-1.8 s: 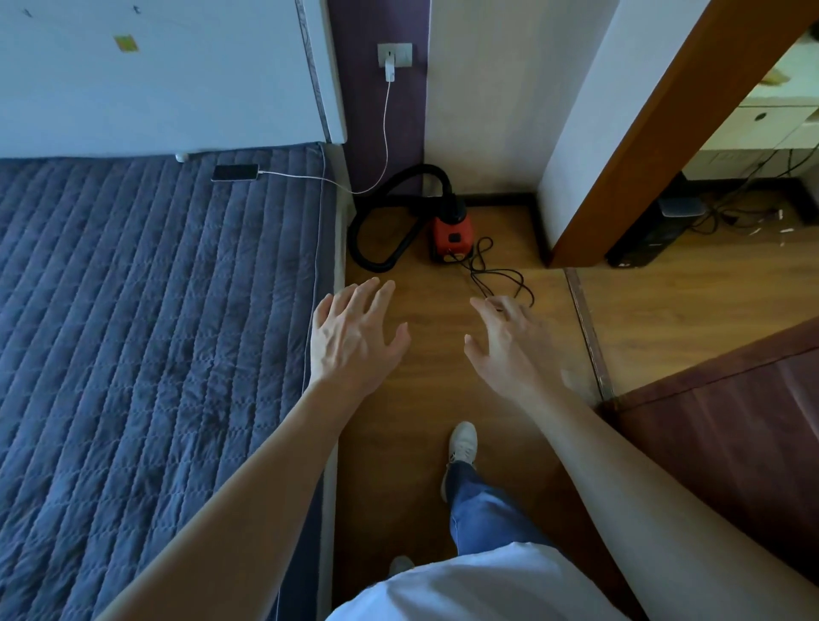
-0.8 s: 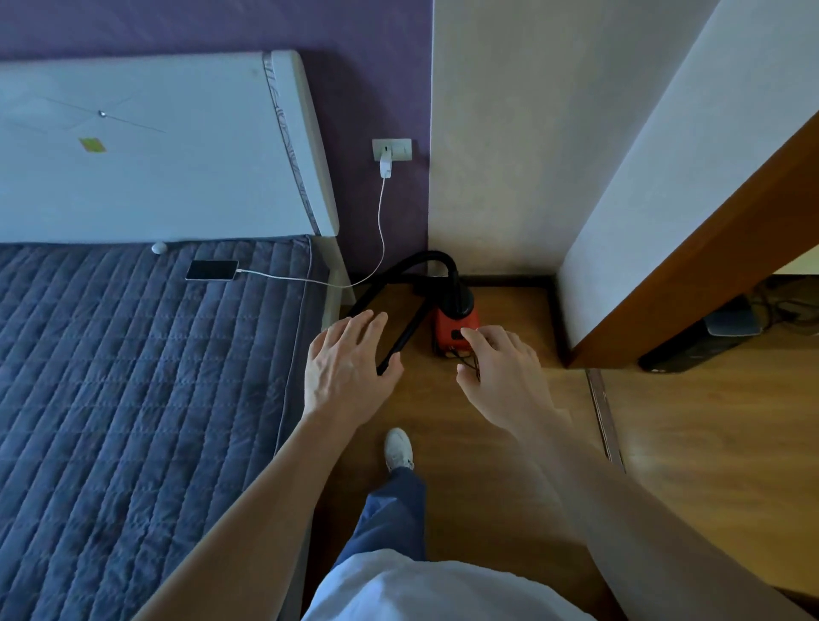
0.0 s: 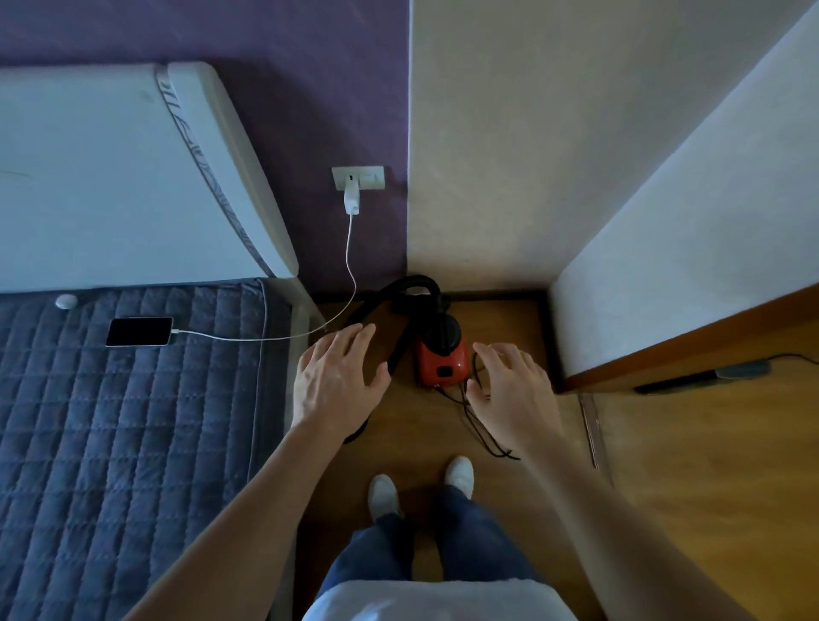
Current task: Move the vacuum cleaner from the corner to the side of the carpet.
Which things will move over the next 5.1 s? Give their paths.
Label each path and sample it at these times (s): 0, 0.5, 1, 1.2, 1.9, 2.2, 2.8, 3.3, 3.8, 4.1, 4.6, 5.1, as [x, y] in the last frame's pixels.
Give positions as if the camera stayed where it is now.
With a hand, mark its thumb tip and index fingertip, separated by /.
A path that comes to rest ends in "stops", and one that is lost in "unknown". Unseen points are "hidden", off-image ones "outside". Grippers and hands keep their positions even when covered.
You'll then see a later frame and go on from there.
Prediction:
red and black vacuum cleaner: [442, 350] [442, 350] [442, 350] [442, 350] [439, 350] [438, 353] [453, 367] [475, 372] [480, 386] [469, 380] [452, 424] outside
left hand: [383, 363]/[366, 325] [406, 335]/[391, 312] [395, 360]/[387, 348] [392, 369]/[384, 360] [398, 368]/[392, 362] [403, 364]/[395, 363] [409, 375]/[406, 380] [404, 385]/[396, 390] [383, 403]/[376, 417] [369, 410]/[362, 424] [362, 535]/[366, 558] outside
right hand: [468, 379]/[478, 342] [481, 342]/[482, 318] [450, 358]/[452, 343] [443, 359]/[448, 343] [437, 336]/[440, 331] [434, 334]/[435, 336] [445, 347]/[448, 349] [463, 340]/[466, 341] [461, 347]/[469, 352] [440, 345]/[449, 349] [406, 422]/[409, 420] outside

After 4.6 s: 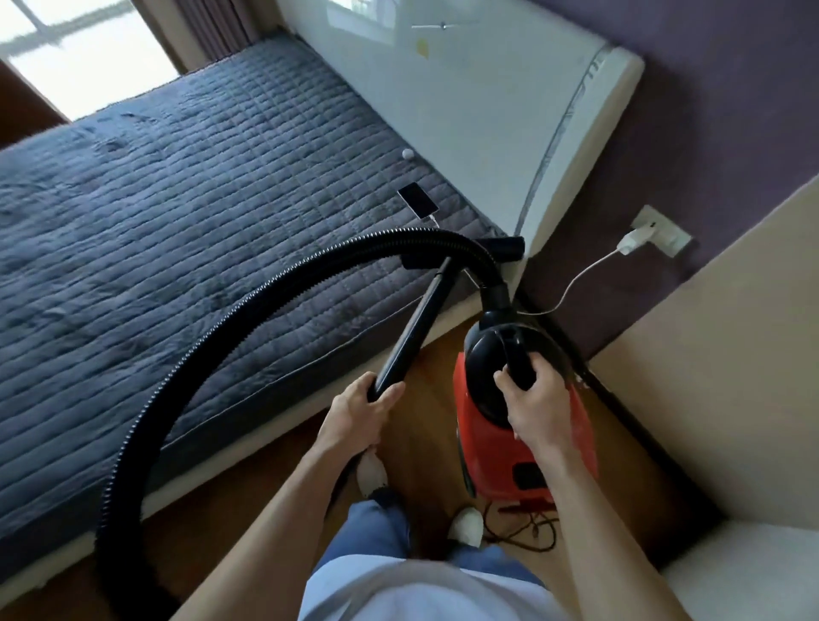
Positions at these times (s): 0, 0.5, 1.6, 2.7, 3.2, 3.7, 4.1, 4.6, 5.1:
red and black vacuum cleaner: [518, 416] [343, 479] outside outside outside outside outside outside outside
left hand: [403, 384]/[390, 399] [242, 504]/[240, 515] outside outside outside outside outside outside outside
right hand: [497, 369]/[500, 370] [327, 429]/[326, 434] outside outside outside outside outside outside outside

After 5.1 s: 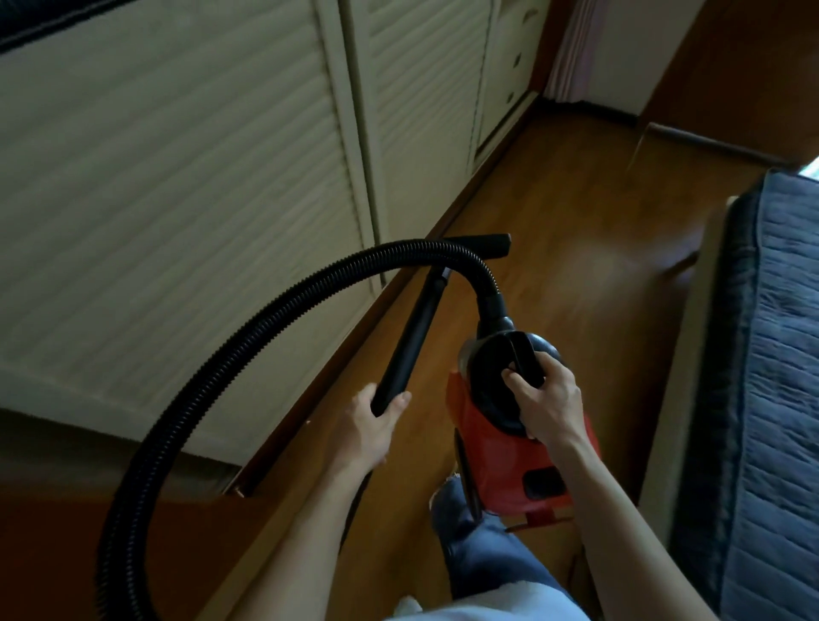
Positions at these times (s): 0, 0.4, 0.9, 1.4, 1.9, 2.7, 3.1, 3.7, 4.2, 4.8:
red and black vacuum cleaner: [514, 429] [559, 286] [590, 226] [599, 135] [620, 104] [690, 51] [684, 32] outside outside outside
left hand: [404, 388]/[388, 377] [471, 254]/[448, 259] [520, 190]/[500, 200] [536, 110]/[527, 125] [568, 86]/[562, 96] [637, 36]/[631, 45] [642, 12]/[635, 22] outside outside outside
right hand: [510, 370]/[513, 364] [552, 246]/[556, 239] [592, 191]/[595, 188] [609, 112]/[611, 112] [630, 84]/[632, 82] [693, 37]/[695, 36] [690, 24]/[692, 24] outside outside outside

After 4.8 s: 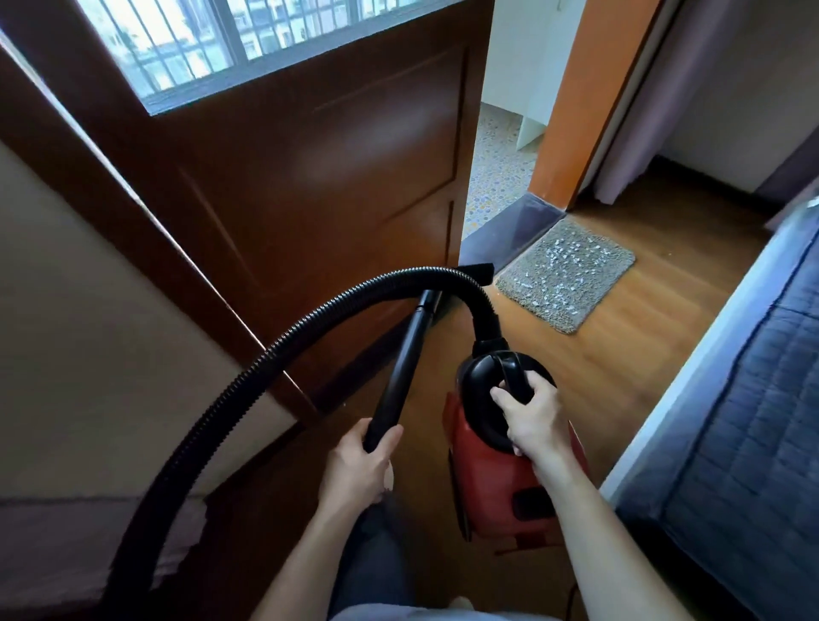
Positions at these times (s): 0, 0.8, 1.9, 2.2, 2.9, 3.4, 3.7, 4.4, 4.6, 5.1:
red and black vacuum cleaner: [507, 446] [504, 298] [643, 194] [665, 155] [722, 122] [818, 99] outside outside outside outside
left hand: [399, 426]/[388, 430] [443, 261]/[436, 268] [595, 163]/[579, 175] [621, 131]/[609, 139] [677, 101]/[665, 111] [755, 77]/[743, 86] [771, 73]/[760, 80] [785, 49]/[774, 54] [783, 58]/[772, 64] [760, 90]/[753, 91]
right hand: [492, 386]/[500, 386] [526, 271]/[528, 276] [662, 175]/[664, 176] [682, 141]/[684, 142] [740, 109]/[744, 105] outside outside outside outside outside

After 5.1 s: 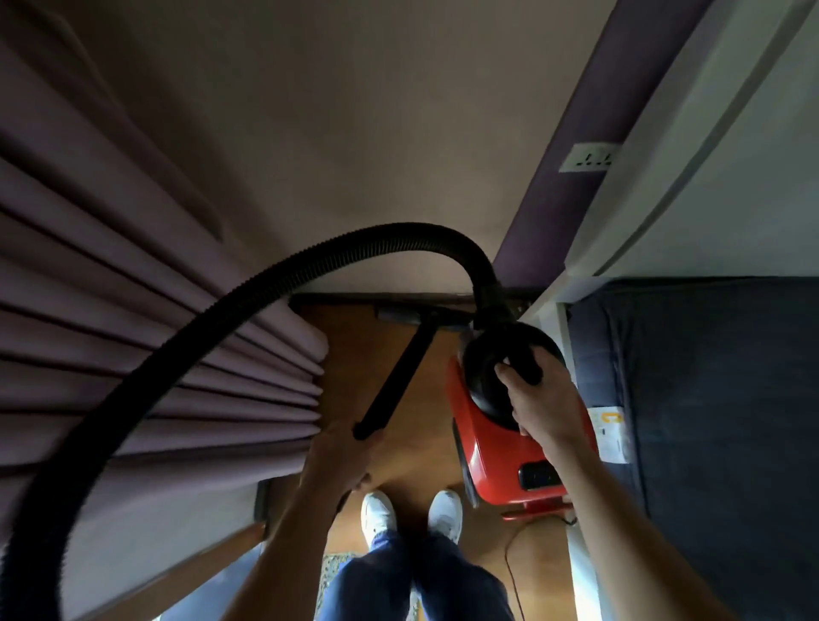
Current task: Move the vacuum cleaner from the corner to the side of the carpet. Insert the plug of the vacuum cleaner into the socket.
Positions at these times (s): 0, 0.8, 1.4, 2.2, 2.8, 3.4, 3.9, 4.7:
red and black vacuum cleaner: [514, 416] [451, 374] [439, 363] [441, 364] [431, 369] [430, 375] [435, 369] [432, 364]
left hand: [384, 428]/[370, 442] [392, 362]/[381, 368] [396, 357]/[387, 362] [396, 366]/[385, 364] [380, 384]/[375, 377] [391, 310]/[389, 302] [399, 294]/[395, 285] [409, 294]/[403, 284]
right hand: [502, 363]/[506, 356] [446, 344]/[447, 346] [439, 335]/[439, 336] [394, 377]/[386, 357] [378, 357]/[374, 341] [437, 316]/[450, 309] [440, 334]/[440, 335] [431, 329]/[432, 331]

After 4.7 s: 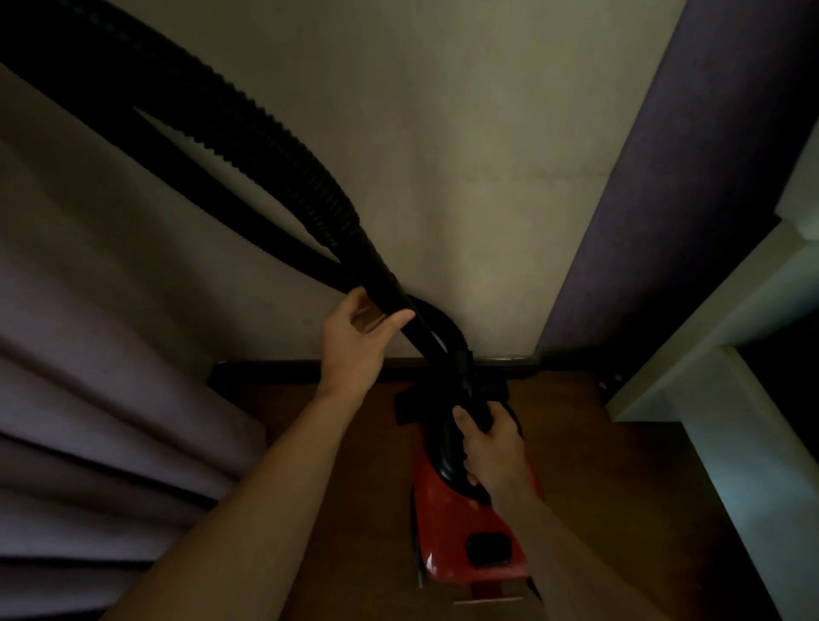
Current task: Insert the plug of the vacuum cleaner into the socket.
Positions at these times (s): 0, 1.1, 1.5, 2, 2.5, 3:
red and black vacuum cleaner: [471, 487] [448, 489] [447, 493] [443, 495] [454, 491] [456, 490]
left hand: [408, 314]/[395, 292] [393, 408]/[374, 413] [369, 422]/[379, 428] [342, 393]/[349, 405] [385, 462]/[370, 426] [436, 409]/[419, 350]
right hand: [458, 407]/[460, 413] [443, 402]/[444, 406] [440, 406]/[441, 409] [440, 406]/[443, 407] [433, 423]/[449, 412] [478, 389]/[490, 363]

